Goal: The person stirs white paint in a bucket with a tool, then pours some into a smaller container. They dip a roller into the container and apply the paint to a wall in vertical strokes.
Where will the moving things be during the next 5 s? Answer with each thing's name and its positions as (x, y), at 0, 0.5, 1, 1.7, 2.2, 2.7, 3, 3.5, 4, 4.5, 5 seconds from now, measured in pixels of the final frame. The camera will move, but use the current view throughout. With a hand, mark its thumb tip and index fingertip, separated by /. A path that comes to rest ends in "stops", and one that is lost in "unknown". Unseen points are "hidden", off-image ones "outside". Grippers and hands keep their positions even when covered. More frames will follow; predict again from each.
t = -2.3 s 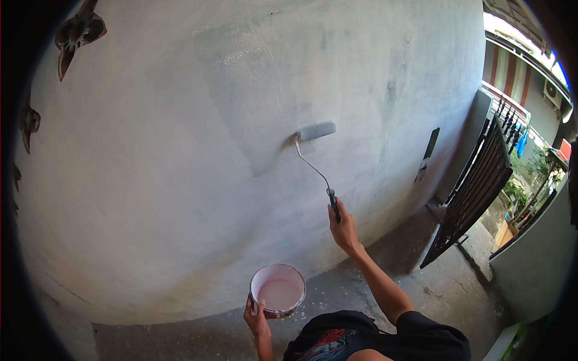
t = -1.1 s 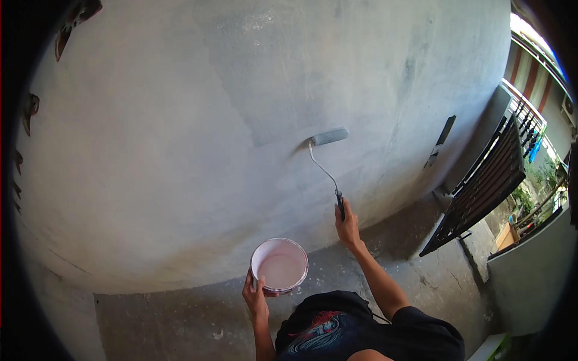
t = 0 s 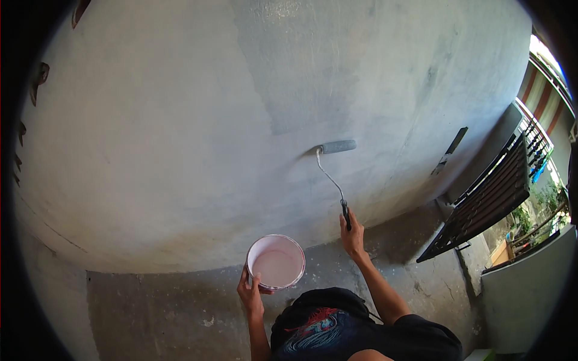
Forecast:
paint roller with black handle: (332, 180) (319, 155) (318, 194) (308, 194) (299, 161) (299, 193) (289, 181) (282, 175) (292, 205) (294, 181) (298, 210)
small paint bucket: (275, 263) (273, 262) (274, 263) (225, 186) (230, 200) (237, 267) (231, 307) (233, 332) (240, 323) (244, 299) (244, 286)
left hand: (258, 276)/(249, 264) (255, 275)/(247, 264) (256, 275)/(248, 263) (200, 196)/(198, 186) (207, 211)/(204, 198) (221, 278)/(215, 267) (218, 312)/(214, 305) (225, 336)/(227, 337) (233, 331)/(233, 334) (234, 312)/(233, 313) (236, 302)/(234, 300)
right hand: (342, 217)/(347, 207) (332, 195)/(336, 186) (331, 228)/(334, 221) (327, 229)/(329, 221) (315, 203)/(319, 192) (315, 229)/(319, 219) (308, 221)/(311, 210) (296, 214)/(299, 213) (303, 233)/(306, 242) (308, 214)/(310, 225) (307, 235)/(308, 243)

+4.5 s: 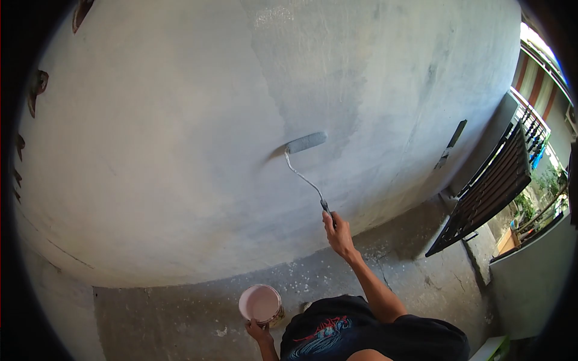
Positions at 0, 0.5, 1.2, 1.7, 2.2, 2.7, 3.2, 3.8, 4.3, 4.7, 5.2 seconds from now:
paint roller with black handle: (309, 182) (311, 211) (323, 203) (324, 198) (345, 179) (369, 111) (356, 177) (372, 124) (364, 170) (347, 173) (348, 180)
small paint bucket: (261, 305) (262, 292) (264, 284) (267, 282) (262, 281) (275, 264) (295, 267) (301, 261) (306, 267) (301, 272) (293, 272)
left hand: (253, 319)/(251, 320) (255, 308)/(252, 307) (255, 300)/(253, 300) (257, 299)/(256, 298) (258, 300)/(251, 297) (262, 281)/(262, 279) (287, 288)/(284, 287) (291, 281)/(288, 280) (298, 287)/(293, 286) (292, 292)/(289, 290) (286, 293)/(282, 290)
right hand: (326, 213)/(327, 225) (323, 235)/(323, 244) (336, 229)/(336, 238) (336, 225)/(337, 233) (355, 214)/(359, 222) (382, 149)/(383, 158) (365, 201)/(367, 205) (383, 154)/(385, 163) (378, 197)/(380, 205) (359, 198)/(359, 203) (360, 204)/(360, 210)

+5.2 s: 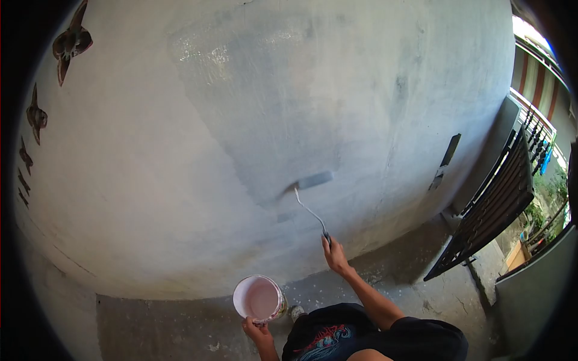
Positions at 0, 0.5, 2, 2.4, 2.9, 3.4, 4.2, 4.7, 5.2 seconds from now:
paint roller with black handle: (312, 213) (318, 226) (298, 215) (325, 241) (341, 168) (339, 214) (344, 208) (342, 186) (340, 225)
small paint bucket: (259, 300) (266, 298) (261, 298) (258, 301) (271, 293) (269, 292) (280, 293) (277, 291) (279, 286)
left hand: (250, 318)/(249, 315) (256, 316)/(254, 315) (251, 317)/(249, 315) (247, 317)/(246, 316) (258, 310)/(257, 309) (258, 311)/(257, 309) (267, 310)/(264, 307) (263, 309)/(261, 307) (267, 304)/(264, 304)
right hand: (324, 238)/(327, 244) (328, 249)/(331, 254) (309, 241)/(311, 246) (338, 259)/(343, 268) (356, 198)/(353, 212) (351, 235)/(350, 248) (356, 229)/(357, 235) (357, 210)/(357, 217) (352, 244)/(353, 250)

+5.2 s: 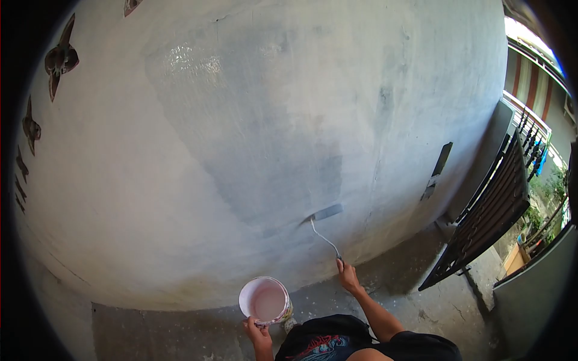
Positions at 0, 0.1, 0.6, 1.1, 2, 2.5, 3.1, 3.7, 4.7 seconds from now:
paint roller with black handle: (326, 240) (326, 239) (319, 154) (322, 194) (316, 169) (292, 84) (301, 148) (291, 109) (326, 129)
left hand: (253, 319)/(250, 319) (253, 318)/(250, 317) (264, 318)/(259, 317) (254, 315)/(254, 319) (257, 314)/(254, 315) (258, 314)/(259, 311) (263, 309)/(261, 303) (255, 309)/(253, 312) (267, 310)/(256, 306)
right hand: (339, 260)/(340, 265) (338, 259)/(340, 266) (334, 186)/(333, 196) (333, 221)/(332, 236) (331, 199)/(332, 209) (310, 123)/(315, 147) (317, 180)/(318, 190) (306, 146)/(307, 163) (337, 161)/(334, 183)

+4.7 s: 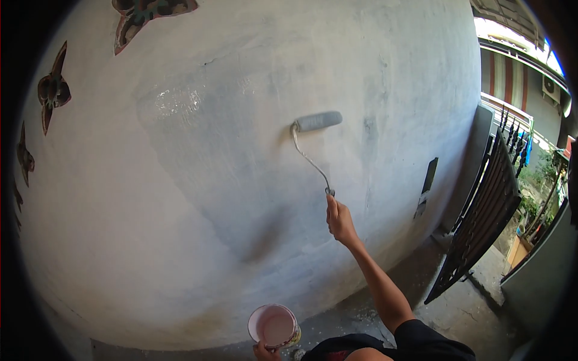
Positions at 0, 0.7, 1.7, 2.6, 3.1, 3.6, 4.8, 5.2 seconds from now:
paint roller with black handle: (315, 166) (328, 145) (337, 214) (338, 231) (343, 260) (365, 281) (338, 295) (337, 298)
small paint bucket: (274, 327) (280, 333) (285, 326) (289, 321) (288, 322) (300, 301) (317, 296) (321, 302)
left hand: (275, 344)/(263, 341) (283, 353)/(273, 348) (285, 350)/(270, 341) (278, 338)/(274, 337) (276, 339)/(273, 338) (284, 317)/(277, 319) (302, 308)/(293, 308) (305, 311)/(296, 311)
right hand: (329, 195)/(328, 216) (344, 173)/(347, 194) (348, 235)/(348, 249) (348, 251)/(348, 263) (356, 276)/(360, 287) (382, 302)/(388, 304) (370, 326)/(369, 316) (361, 325)/(360, 316)

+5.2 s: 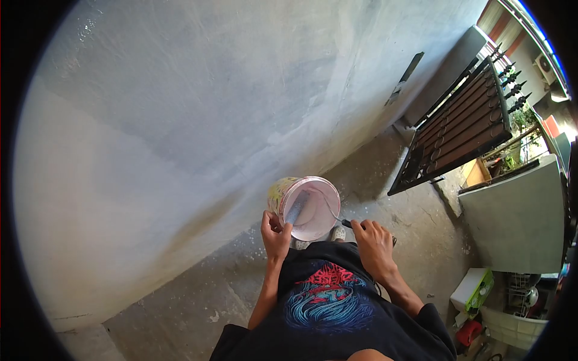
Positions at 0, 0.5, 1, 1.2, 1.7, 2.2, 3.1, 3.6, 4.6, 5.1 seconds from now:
paint roller with black handle: (326, 202) (324, 204) (328, 198) (333, 193) (356, 187) (409, 90) outside (390, 54) (391, 11) (401, 9)
small paint bucket: (304, 208) (303, 208) (302, 202) (300, 199) (309, 187) (343, 163) (343, 189) (328, 187) (329, 184) (330, 183)
left hand: (287, 222)/(277, 224) (288, 222)/(278, 224) (282, 216)/(273, 218) (280, 212)/(271, 216) (288, 202)/(280, 205) (328, 183)/(321, 186) (344, 215)/(337, 218) (327, 215)/(318, 216) (331, 211)/(326, 212) (330, 212)/(322, 212)
right hand: (358, 237)/(356, 225) (355, 239)/(352, 227) (360, 235)/(360, 222) (368, 234)/(370, 224) (383, 226)/(384, 218) (431, 148)/(425, 129) (424, 20)/(419, 7) (395, 95)/(394, 81) (393, 53)/(387, 38) (409, 48)/(398, 32)

